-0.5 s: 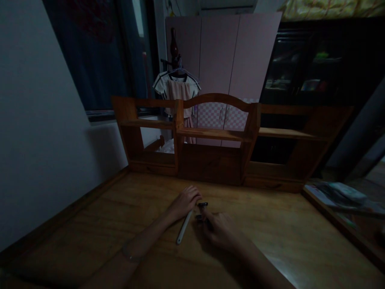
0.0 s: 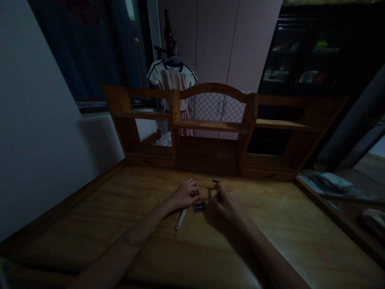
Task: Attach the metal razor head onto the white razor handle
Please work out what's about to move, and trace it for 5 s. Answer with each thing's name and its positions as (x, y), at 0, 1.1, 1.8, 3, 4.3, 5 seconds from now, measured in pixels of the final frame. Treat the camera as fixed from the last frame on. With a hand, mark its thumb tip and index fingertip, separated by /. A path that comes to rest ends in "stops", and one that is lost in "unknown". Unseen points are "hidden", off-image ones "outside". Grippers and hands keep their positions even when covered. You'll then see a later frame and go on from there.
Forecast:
gray and silver razor handle: (219, 193) (213, 192) (211, 186) (212, 185) (212, 186) (213, 190)
dark metal razor head: (217, 181) (207, 181) (199, 180) (199, 183) (199, 181) (202, 182)
left hand: (202, 198)/(199, 197) (201, 189)/(200, 186) (201, 186)/(201, 176) (203, 189)/(201, 185) (199, 185)/(201, 182) (200, 182)/(204, 184)

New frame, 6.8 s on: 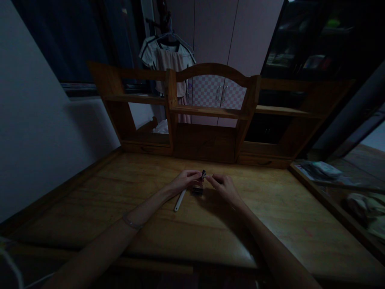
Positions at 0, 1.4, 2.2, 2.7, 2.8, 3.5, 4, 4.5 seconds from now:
gray and silver razor handle: (214, 180) (224, 172) (222, 172) (221, 172) (221, 171) (224, 171) (228, 169) hidden
long white toothbrush-like handle: (181, 197) (181, 197) (190, 195) (189, 196) (189, 196) (182, 179) (200, 157) (206, 163)
dark metal razor head: (203, 174) (198, 185) stops
left hand: (201, 174)/(205, 176) (200, 182)/(199, 182) (199, 183)/(200, 176) (198, 183)/(198, 172) (198, 183)/(198, 172) (183, 183)/(181, 185) (193, 166)/(196, 163) (195, 170)/(200, 168)
right hand: (208, 177)/(214, 188) (223, 167)/(221, 178) (221, 168)/(219, 179) (221, 169)/(219, 179) (221, 169)/(219, 179) (223, 169)/(221, 178) (227, 166)/(222, 168) unknown

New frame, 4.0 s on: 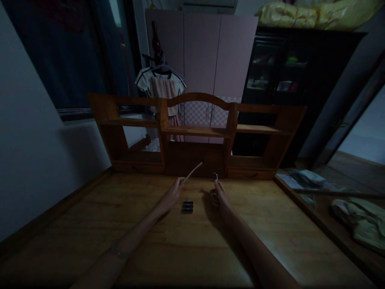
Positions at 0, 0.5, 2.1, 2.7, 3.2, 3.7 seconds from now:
gray and silver razor handle: (217, 184) hidden (214, 192) stops
long white toothbrush-like handle: (189, 175) (195, 181) (191, 179) (193, 182) (192, 182) (189, 179)

